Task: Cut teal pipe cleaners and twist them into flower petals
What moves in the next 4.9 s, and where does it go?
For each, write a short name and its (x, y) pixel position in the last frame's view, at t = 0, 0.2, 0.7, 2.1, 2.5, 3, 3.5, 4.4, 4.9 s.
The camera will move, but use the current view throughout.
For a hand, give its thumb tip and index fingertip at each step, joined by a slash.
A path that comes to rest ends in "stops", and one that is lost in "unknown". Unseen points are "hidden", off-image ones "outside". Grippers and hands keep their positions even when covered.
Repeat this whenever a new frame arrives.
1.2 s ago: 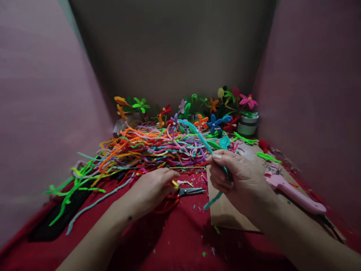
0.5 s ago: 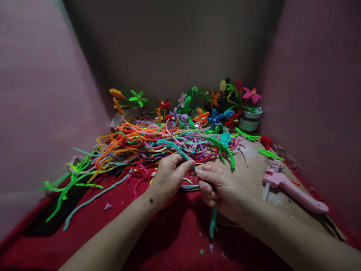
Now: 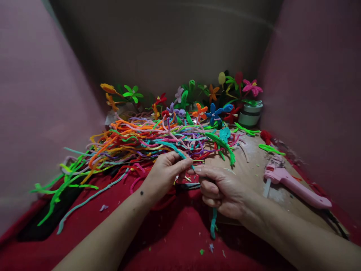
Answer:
teal pipe cleaner: (191, 164) (192, 168) (189, 169) (204, 158) (202, 158) (201, 159) (201, 160) (208, 154) (179, 166)
red and yellow handled scissors: (182, 187) (182, 187) (182, 187) (173, 171) (174, 171) (174, 170) (175, 173) (169, 177) (171, 184)
left hand: (194, 160)/(191, 168) (192, 158)/(188, 170) (181, 150)/(182, 162) (160, 179)/(160, 182) (156, 177)/(160, 180) (156, 176)/(161, 179) (160, 180)/(164, 186) (161, 185)/(158, 186) (177, 152)/(178, 157)
right hand: (195, 170)/(192, 172) (193, 171)/(190, 173) (191, 174)/(191, 178) (207, 161)/(207, 158) (206, 163)/(207, 161) (206, 164)/(207, 162) (206, 165)/(207, 163) (208, 156)/(212, 158) (192, 183)/(187, 188)

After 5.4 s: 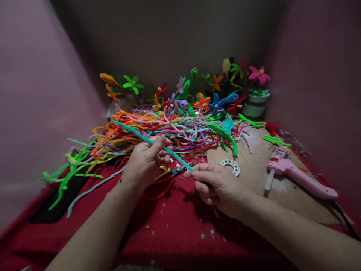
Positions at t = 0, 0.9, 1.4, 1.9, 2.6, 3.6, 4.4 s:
teal pipe cleaner: (166, 151) (176, 129) (182, 131) (185, 133) (182, 135) (177, 139) (174, 140)
red and yellow handled scissors: (172, 172) (172, 172) (173, 170) (174, 159) (178, 160) (179, 162) (180, 163)
left hand: (169, 138)/(171, 145) (162, 144)/(161, 149) (163, 173)/(163, 173) (163, 167)/(172, 157) (162, 165)/(174, 154) (163, 170)/(174, 159) (170, 169)/(179, 156)
right hand: (191, 172)/(188, 177) (204, 156)/(207, 161) (207, 155)/(214, 161) (210, 153)/(212, 154) (208, 156)/(210, 155) (207, 159)/(206, 156) (207, 158)/(210, 158)

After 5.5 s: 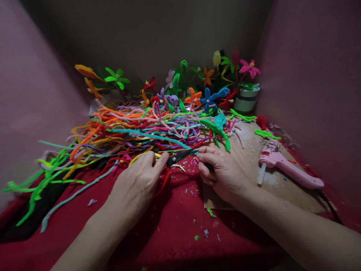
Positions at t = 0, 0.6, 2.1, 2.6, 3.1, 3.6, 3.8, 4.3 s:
teal pipe cleaner: (159, 138) (160, 136) (159, 134) (160, 136) (158, 137) (165, 114) (147, 125) (168, 128)
red and yellow handled scissors: (170, 162) (168, 161) (166, 162) (167, 163) (167, 163) (169, 172) (170, 176) (170, 176)
right hand: (197, 157)/(199, 154) (198, 157)/(200, 154) (198, 153)/(202, 154) (197, 154)/(205, 159) (198, 152)/(203, 157) (198, 154)/(193, 150) (188, 165)/(184, 165) (182, 172)/(178, 177)

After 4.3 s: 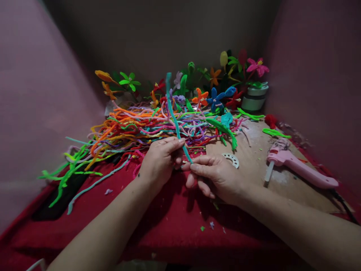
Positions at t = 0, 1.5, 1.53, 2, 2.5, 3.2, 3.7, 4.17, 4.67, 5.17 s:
teal pipe cleaner: (176, 124) (173, 141) (173, 141) (190, 131) (193, 129) (199, 122) (197, 125) (196, 126) (197, 121) (186, 122)
red and yellow handled scissors: (178, 169) (178, 169) (178, 169) (172, 171) (162, 162) (179, 151) (183, 152) (183, 153) (173, 151) (164, 171)
left hand: (185, 140)/(181, 153) (187, 147)/(182, 158) (186, 145)/(182, 158) (162, 173)/(164, 173) (153, 167)/(159, 161) (167, 162)/(176, 148) (172, 162)/(179, 148) (172, 163)/(178, 150) (166, 162)/(172, 147) (162, 166)/(170, 161)
right hand: (189, 165)/(185, 170) (190, 165)/(193, 171) (190, 164)/(193, 169) (196, 154)/(197, 154) (198, 151)/(199, 152) (202, 145)/(202, 147) (200, 148)/(199, 152) (199, 149)/(201, 154) (201, 148)/(202, 150) (198, 151)/(201, 155)

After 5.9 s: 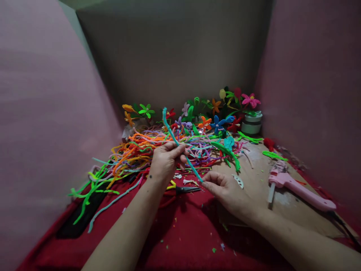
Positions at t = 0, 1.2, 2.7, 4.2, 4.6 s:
teal pipe cleaner: (179, 147) (190, 162) (184, 154) (185, 160) (184, 159)
left hand: (188, 146)/(187, 148) (194, 159)/(192, 165) (192, 159)/(189, 168) (188, 156)/(186, 164) (188, 157)/(189, 158)
right hand: (201, 183)/(204, 189) (195, 160)/(195, 159) (189, 171)/(194, 176) (189, 175)/(193, 178) (189, 171)/(192, 176)

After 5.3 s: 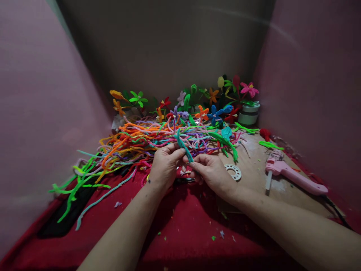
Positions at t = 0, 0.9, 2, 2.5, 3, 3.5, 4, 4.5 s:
teal pipe cleaner: (184, 149) (181, 154) (186, 151) (188, 151) (188, 151) (189, 152) (192, 152) (192, 158)
left hand: (189, 150)/(188, 149) (170, 137)/(170, 136) (193, 155)/(186, 160) (192, 154)/(188, 159) (193, 156)/(187, 160) (194, 157)/(188, 161) (193, 155)/(196, 155) (189, 166)/(192, 170)
right hand: (189, 162)/(191, 168) (185, 169)/(191, 174) (190, 162)/(190, 165) (191, 160)/(190, 161) (191, 160)/(192, 164) (190, 161)/(192, 163) (194, 159)/(195, 161) (193, 168)/(196, 171)

